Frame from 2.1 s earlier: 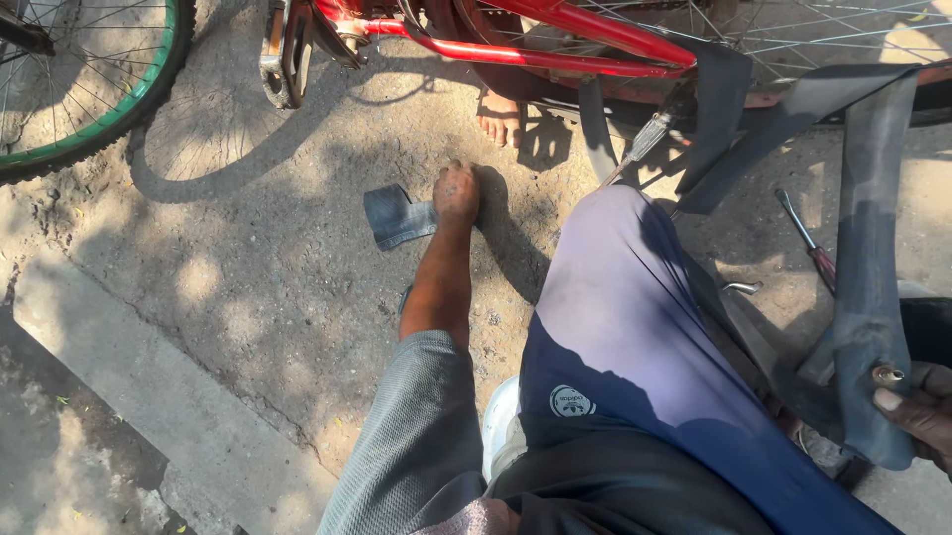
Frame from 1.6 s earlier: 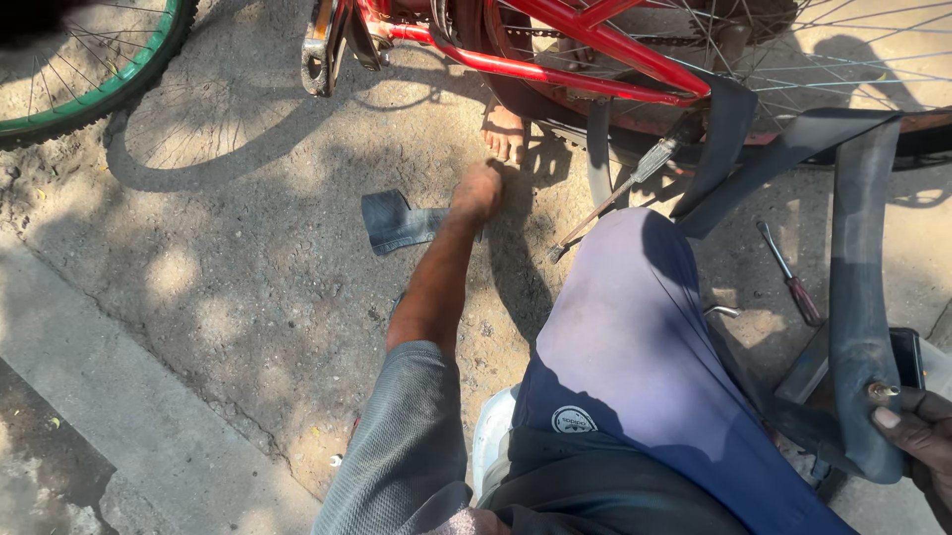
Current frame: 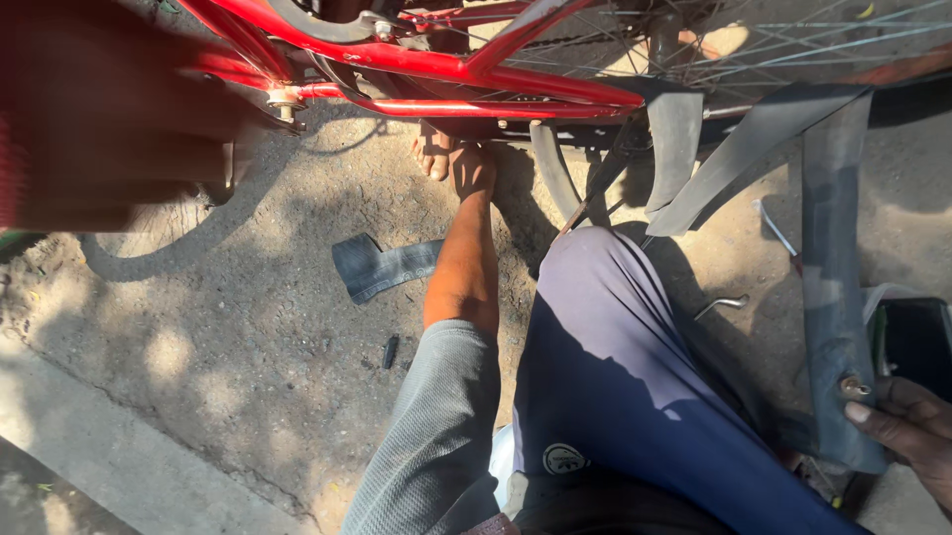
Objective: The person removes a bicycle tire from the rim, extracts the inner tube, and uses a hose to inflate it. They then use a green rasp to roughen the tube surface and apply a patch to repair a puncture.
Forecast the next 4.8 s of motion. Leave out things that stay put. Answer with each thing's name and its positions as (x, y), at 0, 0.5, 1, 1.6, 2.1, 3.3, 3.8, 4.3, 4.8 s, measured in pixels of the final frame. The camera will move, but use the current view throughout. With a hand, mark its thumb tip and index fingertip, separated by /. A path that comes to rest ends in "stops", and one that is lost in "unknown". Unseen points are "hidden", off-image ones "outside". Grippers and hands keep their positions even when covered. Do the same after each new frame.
grey rubber inner tube: (833, 260) (792, 286) (784, 271) (935, 215) outside (874, 150) (848, 248) (914, 305) (879, 309)
left hand: (487, 130)/(482, 140) (498, 117)/(497, 122) (559, 196)/(556, 196) (693, 74)/(698, 96) outside (917, 265)/(934, 269) (804, 291)/(853, 318) (852, 320)/(945, 349) (817, 316)/(878, 352)
right hand: (850, 402)/(845, 399) (812, 408)/(816, 419) (788, 387)/(777, 374) (909, 340)/(896, 329) outside unknown

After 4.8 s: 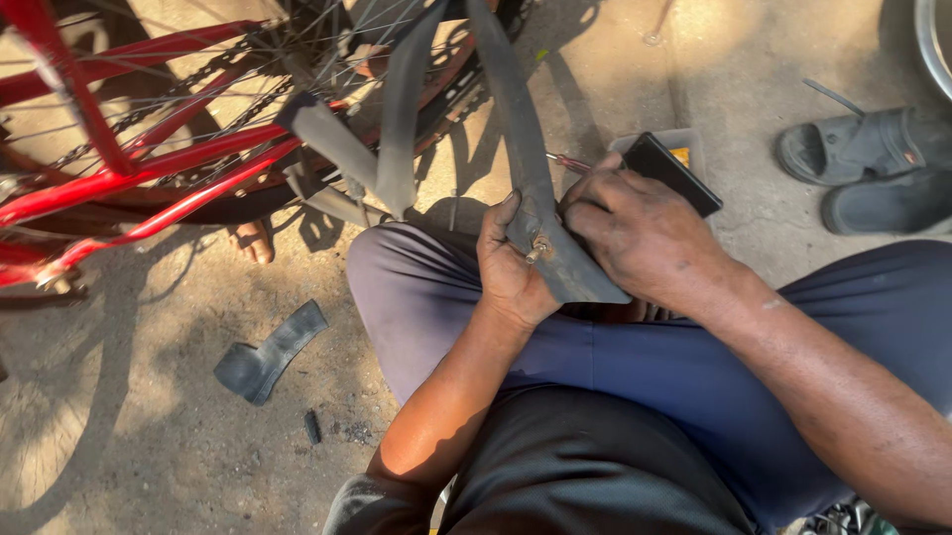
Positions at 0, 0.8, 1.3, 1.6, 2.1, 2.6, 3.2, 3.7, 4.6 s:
grey rubber inner tube: (528, 163) (554, 162) (550, 149) (552, 147) (547, 136) (540, 132) (537, 148) (529, 152) (519, 149)
small metal valve core: hidden (614, 222) (657, 203) (639, 213) (621, 219) (607, 224) (630, 203) (651, 184) (609, 229)
left hand: (506, 192)/(543, 192) (591, 214)/(609, 210) (565, 206)/(609, 190) (556, 190)/(616, 189) (560, 188)/(615, 190) (568, 189)/(615, 191) (544, 195)/(600, 202) (546, 204)/(589, 210) (552, 185)/(609, 210)
right hand: (590, 234)/(576, 222) (636, 239)/(629, 223) (651, 213)/(653, 203) (637, 225)/(633, 209) (619, 230)/(617, 219) (610, 234)/(606, 204) (620, 219)/(619, 195) (646, 198)/(645, 184) (613, 243)/(612, 223)

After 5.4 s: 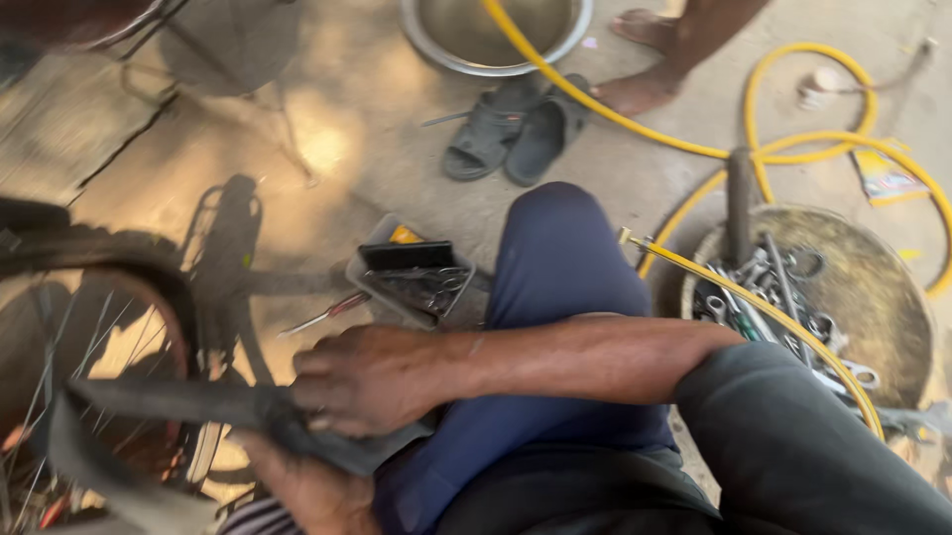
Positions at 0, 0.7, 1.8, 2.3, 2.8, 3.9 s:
grey rubber inner tube: (223, 404) (195, 418) (208, 380) (195, 357) (213, 333) (213, 333)
yellow air hose with metal nozzle: (759, 305) (759, 305) (872, 192) (503, 270) (473, 272) (463, 280)
left hand: (230, 436)/(257, 372) (256, 469)/(270, 428) (312, 403)/(306, 343) (293, 319)/(277, 285) (313, 284)/(294, 262) (321, 276)/(304, 257)
right hand: (324, 433)/(319, 397) (601, 178)/(617, 161) outside (346, 211)/(337, 184) (330, 284)/(318, 271) (336, 280)/(319, 267)

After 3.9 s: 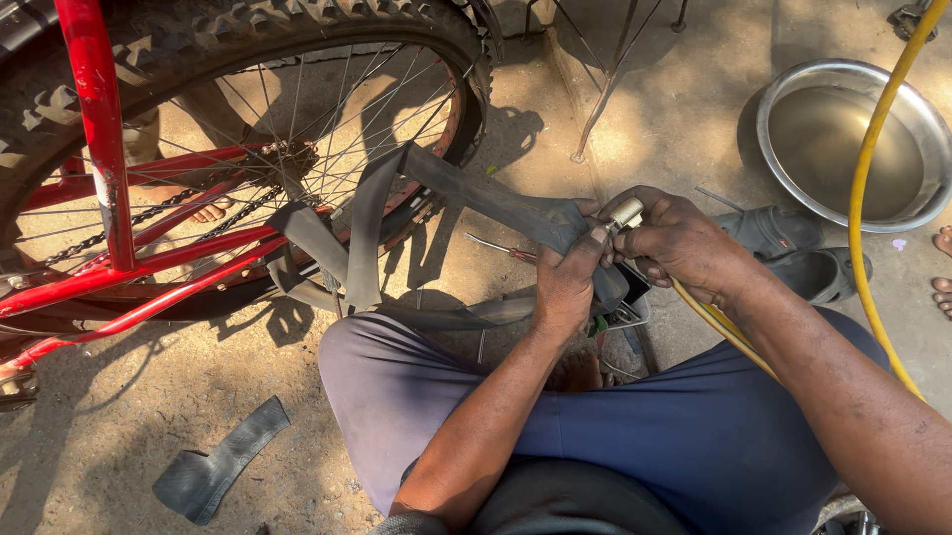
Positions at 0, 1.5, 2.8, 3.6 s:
grey rubber inner tube: (498, 204) (505, 204) (514, 184) (518, 184)
yellow air hose with metal nozzle: (721, 327) (701, 326) (704, 327) (709, 333)
left hand: (600, 232)/(597, 210) (600, 235)/(599, 215) (608, 237)/(603, 225) (605, 246)/(608, 249)
right hand: (615, 244)/(606, 225) (614, 251)/(626, 231) (624, 250)/(625, 249) (621, 257)/(624, 261)

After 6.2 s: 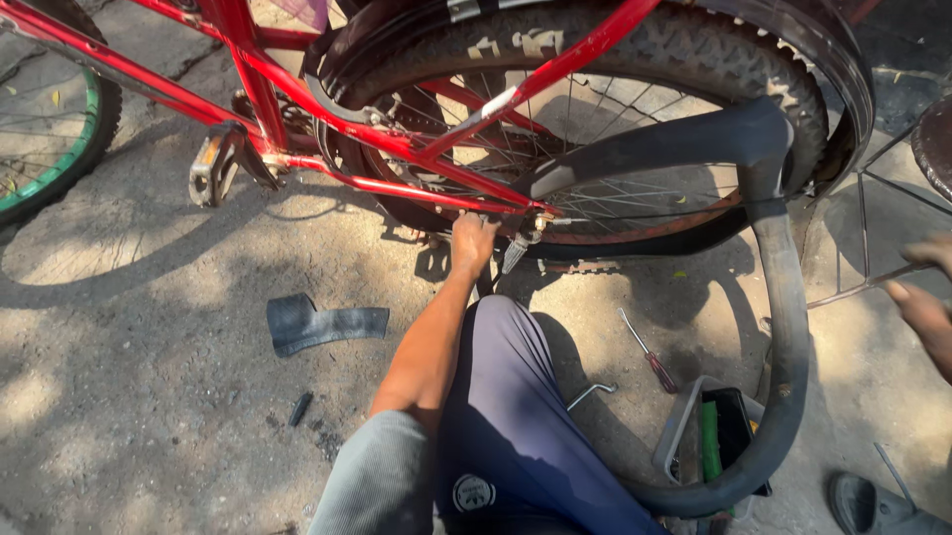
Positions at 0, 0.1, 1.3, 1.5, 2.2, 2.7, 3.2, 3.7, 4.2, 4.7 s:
grey rubber inner tube: (784, 282) (782, 279) (776, 177) (762, 155) (698, 248) (827, 287) (700, 338) (515, 417) (591, 246) (580, 250)
left hand: (499, 216)/(488, 225) (494, 213)/(486, 221) (430, 206)/(417, 205) (429, 204)/(415, 189) (352, 131)/(342, 112) (395, 163)/(371, 155) (679, 408)/(671, 353) (549, 283)/(542, 262) (542, 310)/(541, 275) (520, 306)/(508, 272)
right hand: (875, 315)/(894, 277) (843, 290)/(862, 242) (654, 167)/(675, 124) (784, 239)/(819, 214) (711, 331)/(718, 311) (875, 343)/(841, 359) (697, 382)/(728, 334) outside outside outside

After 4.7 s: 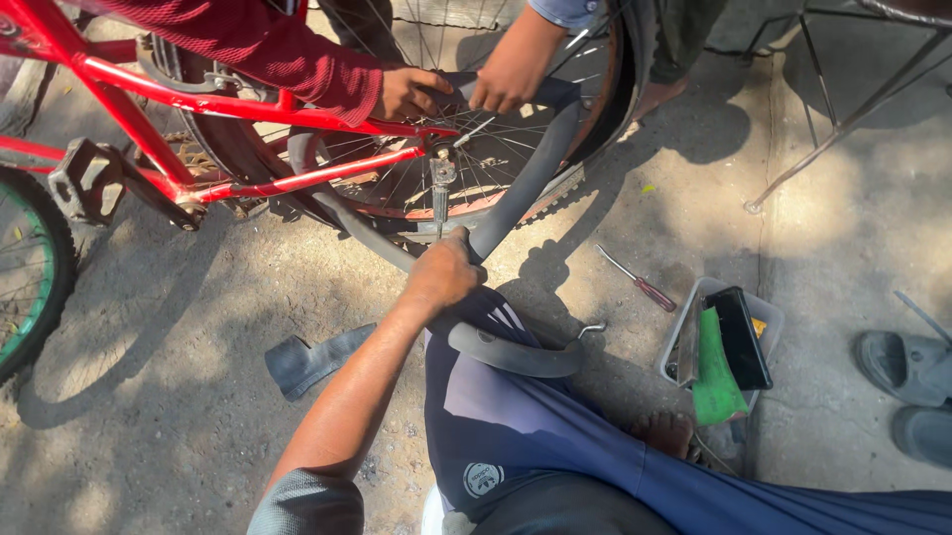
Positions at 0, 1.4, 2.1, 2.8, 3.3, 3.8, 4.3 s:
grey rubber inner tube: (524, 190) (591, 238) (599, 234) (577, 227) (555, 228) (565, 223) (567, 229)
yellow air hose with metal nozzle: hidden (727, 431) (732, 405) (704, 398) outside (751, 454) (692, 410)
left hand: (483, 268)/(461, 238) (600, 287)/(628, 294) (624, 294)/(650, 290) (593, 299)/(615, 294) (575, 288)/(564, 290) (583, 287)/(589, 297) (582, 286)/(593, 295)
right hand: (879, 434)/(889, 439) (683, 265)/(645, 282) (677, 261)/(639, 282) (666, 261)/(638, 289) (651, 418)/(673, 371) (649, 290)/(640, 295) (643, 269)/(608, 290)

